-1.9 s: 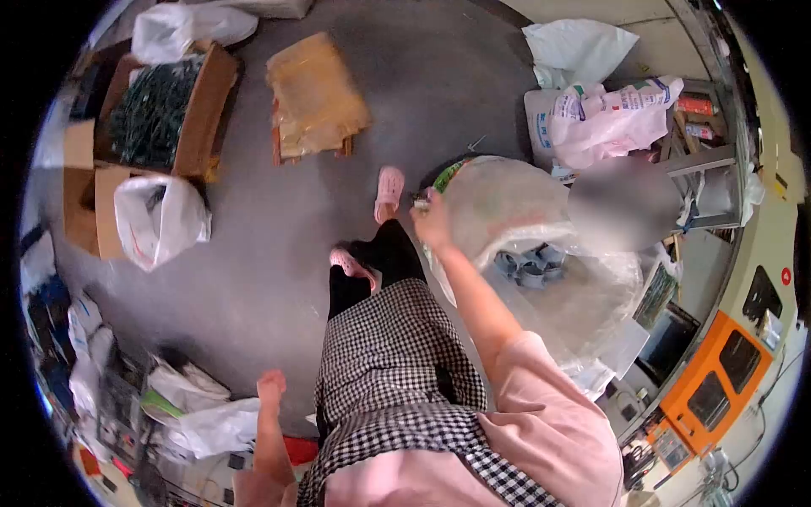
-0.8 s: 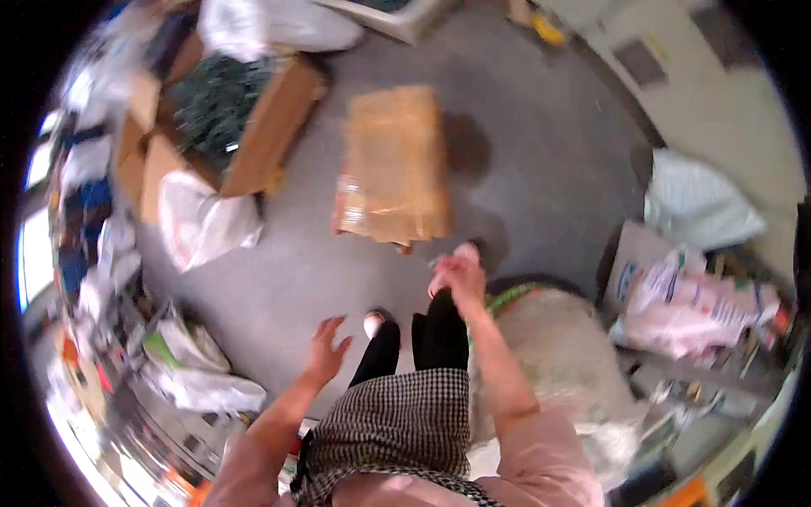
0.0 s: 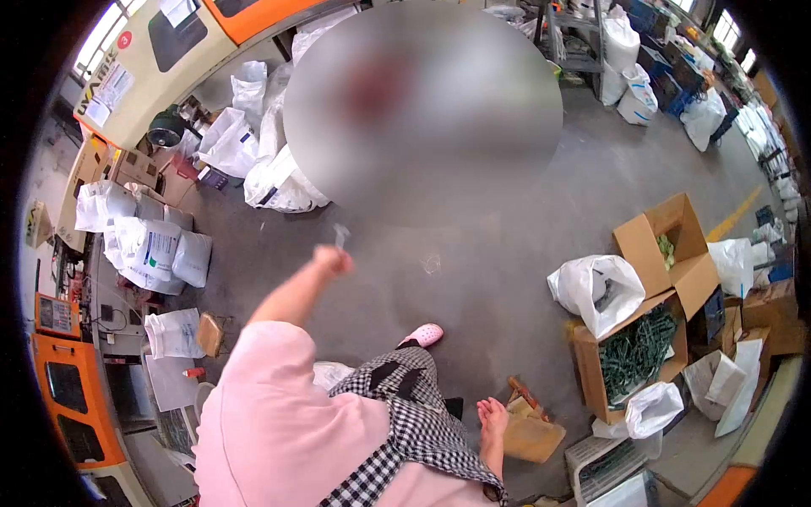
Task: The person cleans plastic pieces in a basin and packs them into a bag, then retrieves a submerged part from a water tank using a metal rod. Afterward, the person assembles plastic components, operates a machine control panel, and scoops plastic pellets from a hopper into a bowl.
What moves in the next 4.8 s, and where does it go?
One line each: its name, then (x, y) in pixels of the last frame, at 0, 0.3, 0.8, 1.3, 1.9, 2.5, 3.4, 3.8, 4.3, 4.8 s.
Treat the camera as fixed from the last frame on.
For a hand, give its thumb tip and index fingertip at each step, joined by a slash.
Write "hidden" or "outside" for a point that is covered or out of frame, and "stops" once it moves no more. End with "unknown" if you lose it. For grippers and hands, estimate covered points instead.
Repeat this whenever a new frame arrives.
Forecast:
wooden stool with taped cardboard seat: (530, 428) (530, 428) (530, 428) (530, 428) (530, 428) (530, 428) (534, 399) (532, 396) (530, 393) (527, 389)
white woven sack with red stripe: (650, 411) (650, 411) (650, 411) (650, 411) (650, 411) (650, 411) (650, 411) (650, 411) (651, 417) (635, 422)
left hand: (342, 250)/(346, 255) (284, 149)/(280, 161) (465, 380)/(458, 368) (524, 437)/(524, 430) (616, 415)/(609, 412) (607, 407)/(602, 401) (527, 420)/(526, 419) (555, 406)/(556, 402) (615, 382)/(619, 376) (596, 362)/(621, 355)
right hand: (494, 400)/(491, 398) (501, 388)/(501, 387) (484, 468)/(484, 470) (472, 493)/(464, 495) (561, 499)/(557, 498) (591, 476)/(588, 476) (535, 456)/(535, 456) (564, 450)/(566, 449) (645, 422)/(645, 422) (604, 385)/(618, 372)

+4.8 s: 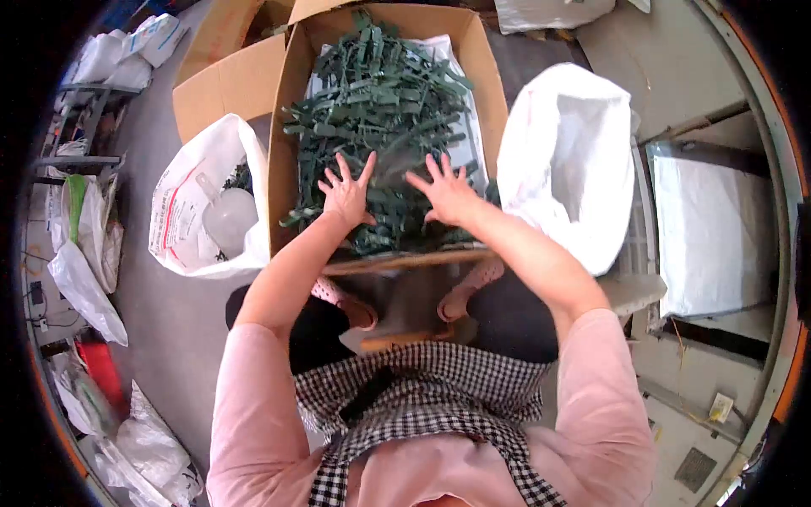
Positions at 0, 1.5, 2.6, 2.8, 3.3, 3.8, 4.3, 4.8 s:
green plastic sprue with strips: hidden (416, 170) (387, 189) (390, 193) (360, 193) (284, 163) hidden hidden
left hand: (369, 223)/(372, 157) (409, 147)/(391, 136) (378, 195)/(372, 169) (377, 185)/(360, 140) (339, 158)/(363, 151) (282, 154)/(283, 142) (349, 199)/(346, 186) (316, 165)/(334, 178)
right hand: (429, 218)/(413, 173) (448, 183)/(445, 149) (420, 212)/(415, 169) (416, 206)/(418, 157) (357, 223)/(375, 143) (360, 229)/(343, 201) (342, 193)/(347, 185) (328, 233)/(338, 153)

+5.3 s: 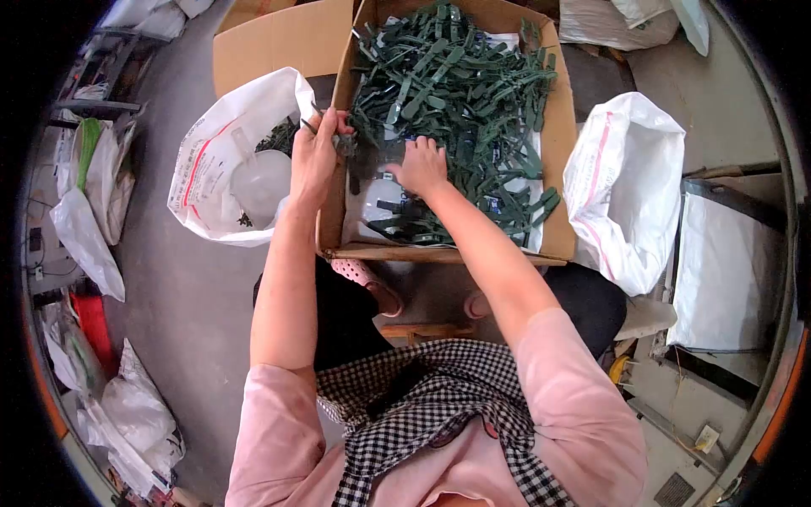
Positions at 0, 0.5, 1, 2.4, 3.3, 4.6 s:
green plastic sprue with strips: hidden (398, 153) (431, 186) hidden hidden hidden
left hand: (338, 111)/(349, 128) (405, 152)/(370, 159) (428, 158)/(429, 174) (318, 132)/(303, 120) (424, 165)/(415, 123) (395, 130)/(385, 135)
right hand: (391, 171)/(406, 151) (420, 179)/(412, 161) (415, 223)/(450, 133) (449, 167)/(450, 159) (454, 179)/(453, 174) (445, 218)/(444, 162)

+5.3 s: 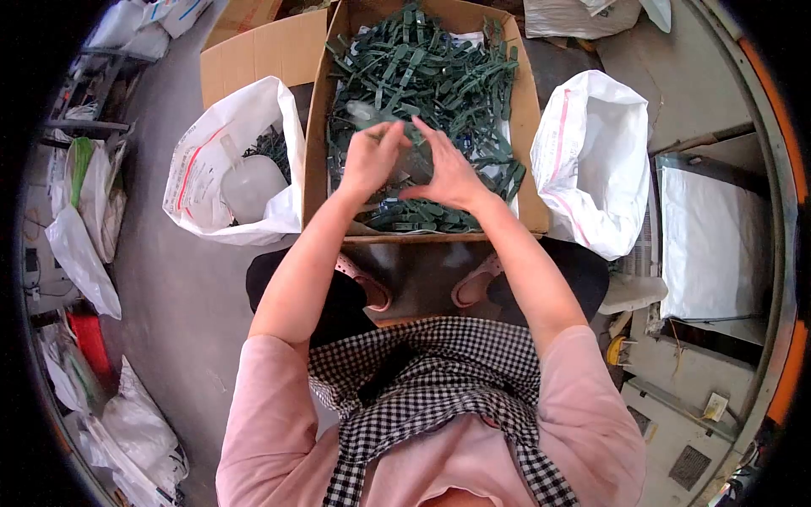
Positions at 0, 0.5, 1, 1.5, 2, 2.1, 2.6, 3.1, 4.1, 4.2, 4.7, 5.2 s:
green plastic sprue with strips: (395, 133) (397, 128) (398, 163) hidden hidden hidden hidden hidden hidden hidden hidden hidden
green plastic sprue with strips: hidden hidden hidden (381, 150) (396, 160) (399, 156) (344, 126) hidden hidden hidden hidden hidden
green plastic sprue with strips: hidden hidden hidden hidden hidden hidden (402, 151) (383, 137) (365, 149) (373, 143) (376, 146) hidden
left hand: (398, 127)/(398, 132) (385, 119)/(389, 145) (393, 132)/(393, 145) (292, 140)/(274, 128) (392, 128)/(395, 148) (385, 124)/(397, 143) (348, 114)/(348, 120) (399, 146)/(394, 135) (370, 130)/(377, 144) (370, 133)/(375, 147) (364, 128)/(361, 131) (348, 125)/(331, 116)
right hand: (401, 190)/(418, 128) (402, 181)/(404, 104) (402, 190)/(404, 160) (384, 161)/(388, 158) (379, 196)/(411, 116) (375, 197)/(400, 125) (406, 163)/(417, 151) (400, 154)/(414, 118) (368, 169)/(381, 146) (387, 154)/(408, 135) (386, 186)/(389, 167) (425, 179)/(437, 167)

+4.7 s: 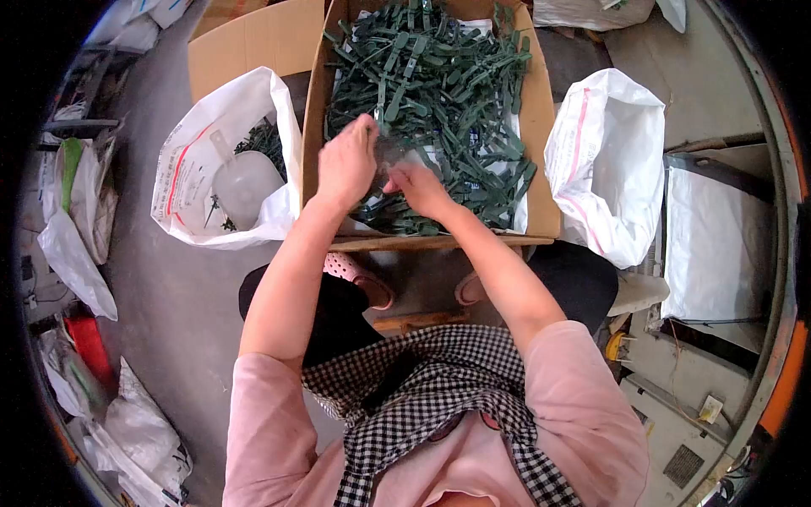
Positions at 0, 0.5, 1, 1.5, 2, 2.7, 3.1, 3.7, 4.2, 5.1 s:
green plastic sprue with strips: hidden (432, 165) (423, 161) (364, 117) hidden hidden hidden hidden hidden hidden
green plastic sprue with strips: hidden hidden hidden hidden hidden hidden hidden (406, 147) (415, 146) (432, 161)
left hand: (368, 127)/(365, 129) (350, 122)/(330, 112) (406, 134)/(420, 139) (367, 121)/(376, 115) (415, 152)/(392, 158) (373, 138)/(371, 133) (293, 120)/(267, 106) (390, 129)/(396, 127) (396, 134)/(390, 139) (429, 138)/(424, 141)
right hand: (391, 187)/(394, 166) (432, 177)/(444, 164) (399, 197)/(435, 124) (458, 174)/(475, 151) (442, 181)/(441, 158) (416, 209)/(430, 172) (461, 169)/(470, 164) (442, 164)/(433, 155) (473, 134)/(467, 128) (418, 199)/(445, 101)

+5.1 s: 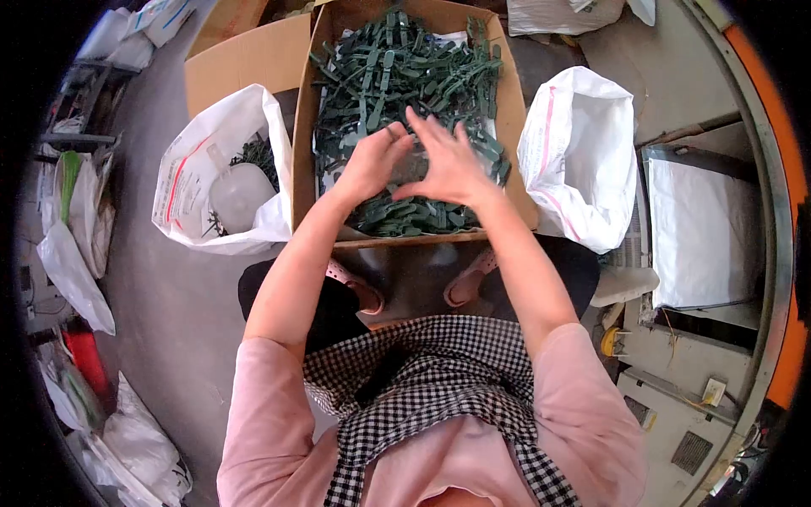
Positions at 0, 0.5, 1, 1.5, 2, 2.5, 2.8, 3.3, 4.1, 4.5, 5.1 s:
green plastic sprue with strips: (408, 158) (358, 127) hidden hidden hidden hidden hidden hidden hidden hidden hidden
green plastic sprue with strips: hidden hidden (432, 125) (413, 160) (364, 134) hidden hidden hidden hidden hidden hidden
green plastic sprue with strips: hidden hidden hidden hidden (476, 167) (443, 150) (425, 155) (416, 162) hidden hidden hidden
left hand: (404, 139)/(401, 143) (368, 127)/(363, 129) (411, 150)/(394, 140) (397, 129)/(413, 143) (378, 125)/(371, 140) (419, 174)/(418, 166) (417, 152)/(424, 149) (409, 158)/(412, 155) (328, 105)/(319, 91) (390, 151)/(379, 174) (399, 143)/(391, 145)
right hand: (396, 192)/(417, 106) (408, 206)/(413, 174) (427, 143)/(426, 143) (389, 196)/(397, 134) (468, 185)/(471, 178) (415, 158)/(426, 160) (408, 175)/(425, 132) (426, 183)/(432, 155) (457, 126)/(457, 119) (409, 212)/(409, 184) (414, 189)/(425, 172)

